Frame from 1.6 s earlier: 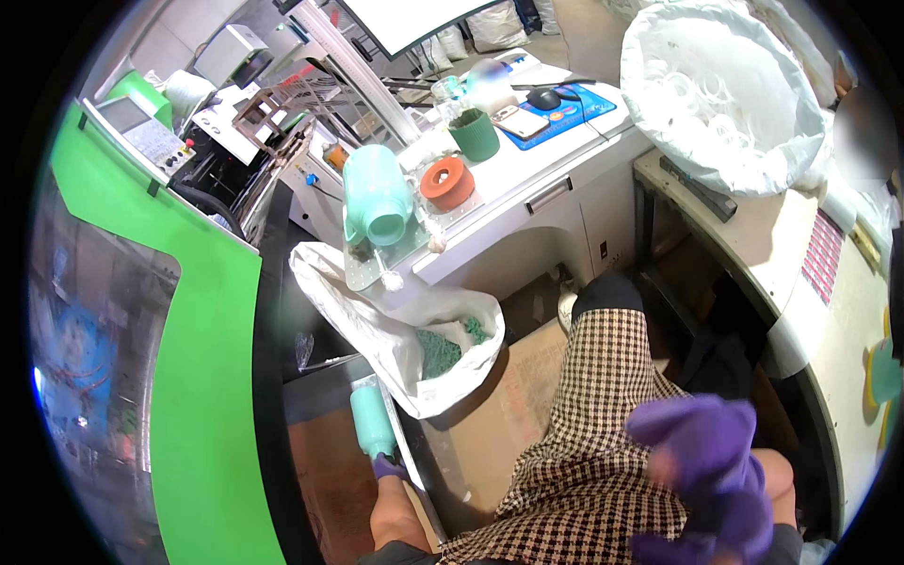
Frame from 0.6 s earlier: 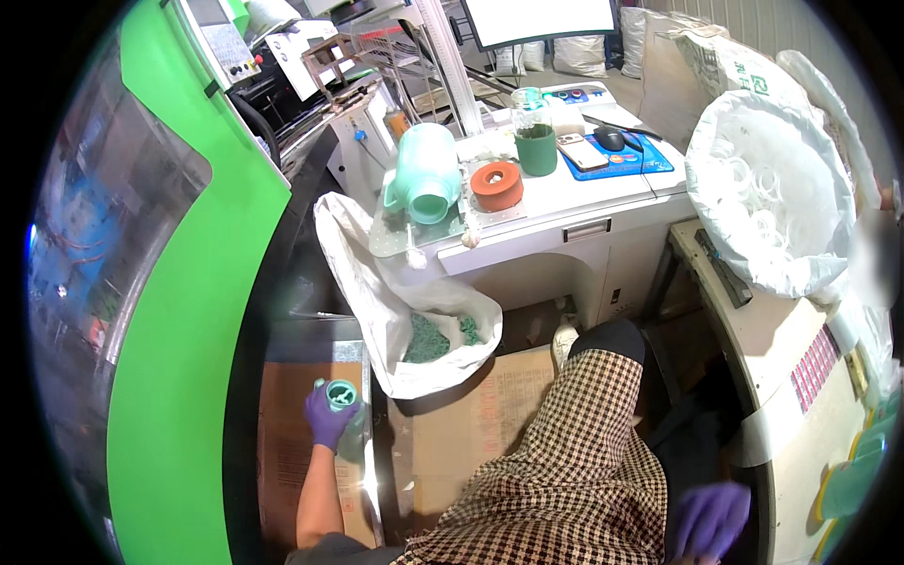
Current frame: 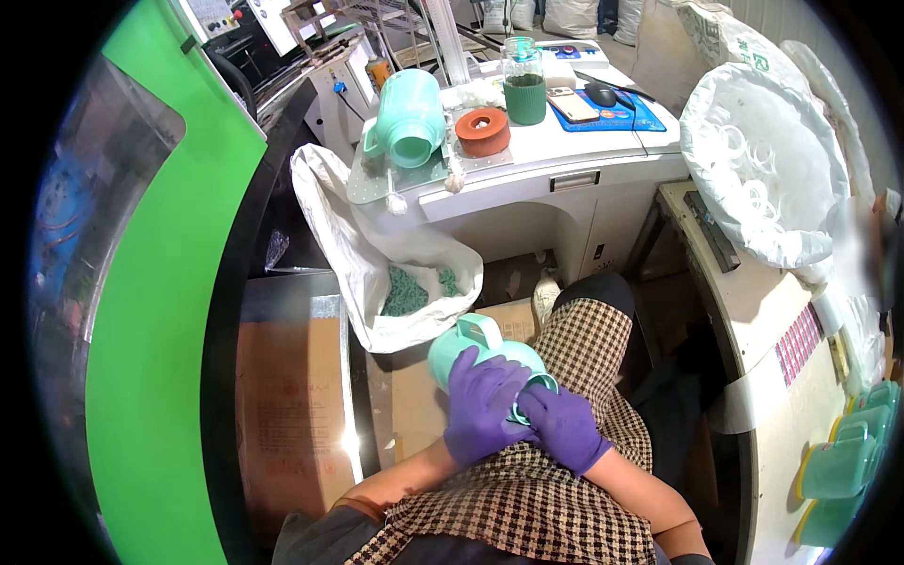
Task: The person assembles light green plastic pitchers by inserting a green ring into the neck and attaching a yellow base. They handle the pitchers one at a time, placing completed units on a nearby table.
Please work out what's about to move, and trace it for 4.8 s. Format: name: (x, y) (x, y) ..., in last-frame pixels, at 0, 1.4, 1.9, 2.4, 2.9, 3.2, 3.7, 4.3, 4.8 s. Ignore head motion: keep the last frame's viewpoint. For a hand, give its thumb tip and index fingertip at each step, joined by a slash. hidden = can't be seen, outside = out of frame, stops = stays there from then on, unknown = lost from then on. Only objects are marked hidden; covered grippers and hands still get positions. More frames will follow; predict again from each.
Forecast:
light green plastic pitcher: (483, 362) (497, 379) (434, 408) (478, 375) (482, 369) (485, 362) (475, 350) (550, 337) (582, 370)
small green plastic sprue: (533, 400) (592, 446) (528, 349) hidden hidden hidden hidden hidden hidden
left hand: (540, 414)/(523, 373) (578, 447)/(603, 411) (501, 428)/(482, 391) (494, 405)/(472, 397) (497, 399)/(480, 376) (517, 389)/(472, 322) (537, 398)/(533, 340) (531, 405)/(531, 369) (513, 403)/(554, 440)
right hand: (522, 427)/(518, 399) (604, 465)/(595, 459) (528, 372)/(524, 310) (719, 211)/(724, 198) (767, 190)/(771, 192) (591, 376)/(583, 355) (528, 395)/(519, 378) (608, 406)/(613, 390) (774, 352)/(779, 351)

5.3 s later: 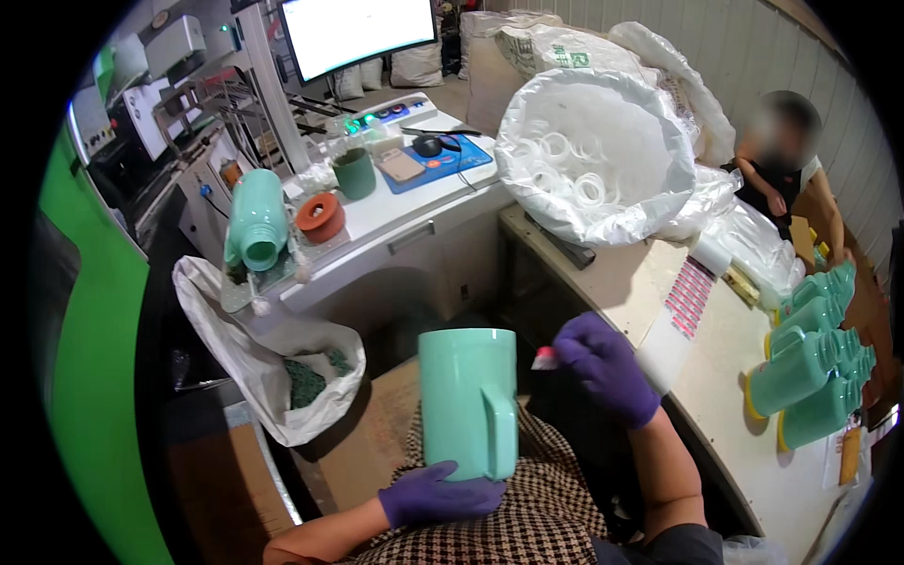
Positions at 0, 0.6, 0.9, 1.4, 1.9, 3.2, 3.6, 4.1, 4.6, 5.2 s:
light green plastic pitcher: (468, 404) (414, 403) (297, 443) (168, 347) (250, 221) stops
light green plastic pitcher: (257, 218) (257, 218) (257, 218) (247, 236) (573, 349) (574, 390) (605, 328) (566, 289) (604, 349) (612, 370)
yellow plastic base: hidden hidden hidden hidden hidden hidden hidden hidden (757, 492) (687, 381)
small red sticker: (545, 357) (414, 337) hidden hidden hidden hidden hidden hidden hidden hidden
left hand: (454, 468)/(495, 481) (432, 490)/(428, 473) (280, 501)/(263, 485) (195, 424)/(172, 421) (293, 257)/(268, 231) (534, 340)/(528, 305) (519, 315)/(558, 317) (513, 321)/(544, 318) (516, 310)/(545, 315) (536, 328)/(551, 339)
right hand: (561, 346)/(561, 347) (509, 300)/(530, 270) (360, 310)/(322, 280) (289, 270)/(278, 260) (628, 295)/(639, 288) (644, 450)/(649, 421) (667, 551)/(662, 550) (637, 505)/(642, 498) (770, 499)/(774, 478) (673, 423)/(702, 376)

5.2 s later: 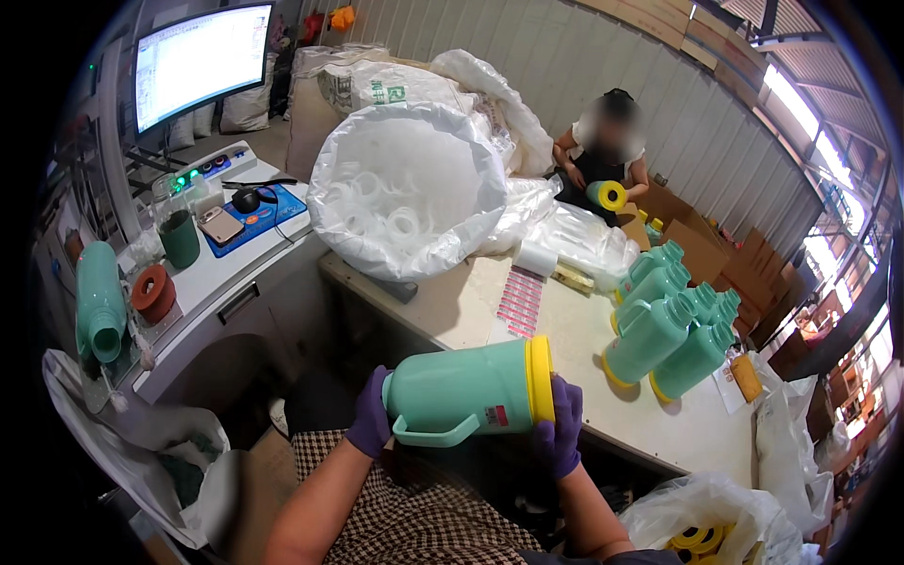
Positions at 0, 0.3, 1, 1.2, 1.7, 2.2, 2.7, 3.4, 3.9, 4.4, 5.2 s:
light green plastic pitcher: (462, 391) (468, 402) (431, 451) (446, 460) (535, 419) (676, 398) (686, 356) stops
yellow plastic base: (540, 381) (546, 396) (475, 502) (476, 512) (499, 514) (626, 423) (634, 406) (643, 384) (642, 385) (650, 391) (650, 391)
left hand: (380, 369)/(398, 376) (397, 383)/(400, 382) (357, 359)/(386, 370) (368, 362)/(396, 378) (357, 353)/(391, 351) (379, 366)/(397, 365) (407, 394)/(412, 389) (418, 418)/(416, 406) (421, 474)/(410, 460) (417, 466)/(409, 452) (413, 455)/(403, 441)
right hand: (539, 422)/(554, 373) (540, 422)/(544, 388) (499, 436)/(488, 414) (491, 454)/(471, 429) (541, 485)/(548, 401) (629, 421)/(681, 423) (643, 375)/(684, 385) (649, 379)/(682, 387) (652, 375)/(683, 383) (638, 394)/(667, 394) (681, 546)/(673, 540)

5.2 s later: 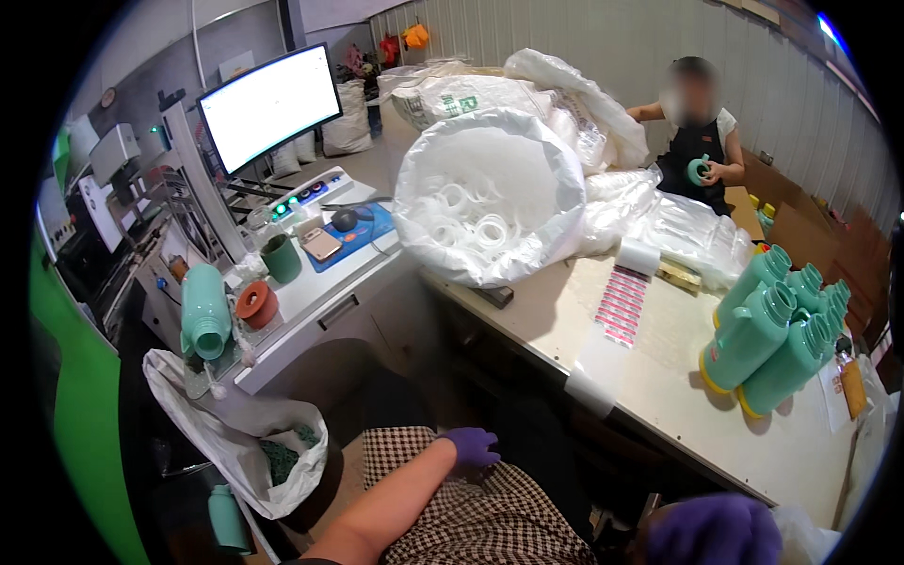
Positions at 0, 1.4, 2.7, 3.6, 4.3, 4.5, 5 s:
left hand: (497, 459)/(492, 444) (501, 466)/(498, 449) (501, 466)/(497, 452) (454, 474)/(452, 457) (459, 476)/(456, 458) (468, 477)/(467, 457) (472, 475)/(470, 457)
right hand: outside outside (558, 481)/(558, 469) (562, 439)/(566, 440) (565, 456)/(567, 459) stops

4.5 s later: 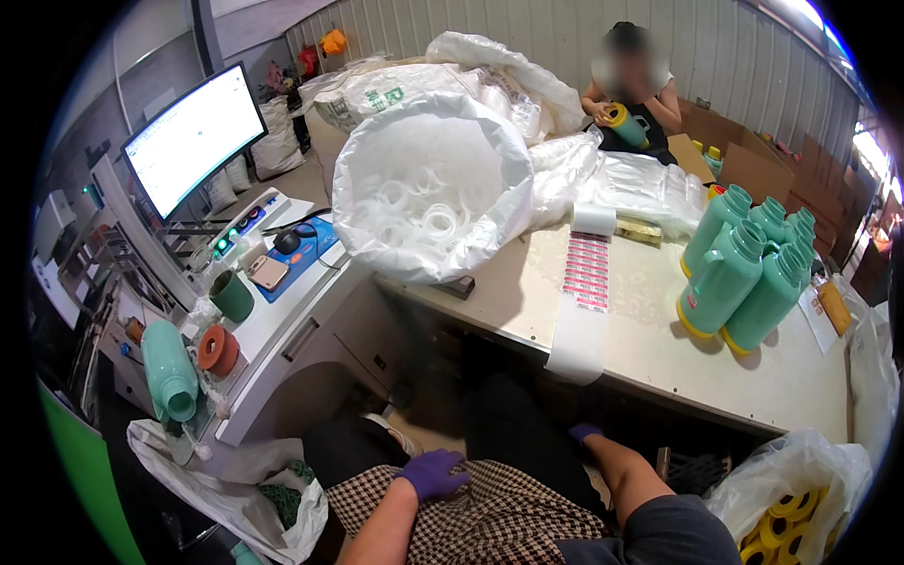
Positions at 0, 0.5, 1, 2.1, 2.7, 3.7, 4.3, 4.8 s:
left hand: (472, 477)/(465, 457) (475, 474)/(468, 455) (484, 473)/(475, 462) (485, 500)/(480, 487) (474, 496)/(471, 492) (466, 486)/(462, 486) (485, 471)/(483, 467) (439, 480)/(428, 467)
right hand: (567, 431)/(570, 432) (563, 430)/(567, 430) (562, 435)/(567, 435) (555, 436)/(559, 437) (556, 432)/(560, 434) (556, 434)/(559, 437) (571, 429)/(567, 417) (429, 498)/(406, 483)

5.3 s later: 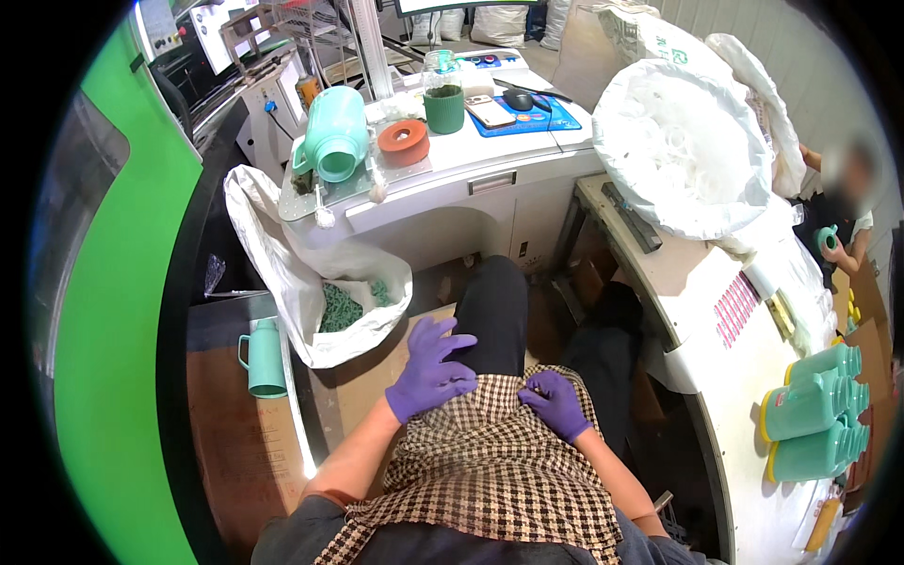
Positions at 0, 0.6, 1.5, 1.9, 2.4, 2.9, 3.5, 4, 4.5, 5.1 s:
light green plastic pitcher: (266, 359) (266, 359) (245, 364) (397, 342) (439, 350) (372, 346) (447, 331) (436, 345) (421, 371) (448, 359)
small green plastic sprue: hidden hidden hidden (439, 326) (470, 363) hidden hidden (589, 503) hidden hidden
left hand: (473, 384)/(466, 372) (385, 333)/(381, 325) (252, 351)/(248, 347) (351, 368)/(352, 351) (484, 397)/(453, 311) (505, 385)/(518, 349) (511, 398)/(520, 361) (437, 356)/(416, 323) (427, 407)/(408, 398) (428, 388)/(415, 363)
right hand: (523, 391)/(529, 383) (501, 356)/(501, 328) (497, 369)/(499, 339) (466, 399)/(502, 313) (462, 415)/(492, 319) (490, 415)/(489, 382) (507, 400)/(516, 378) (559, 471)/(561, 465) (453, 303)/(446, 267) (658, 178)/(665, 175)

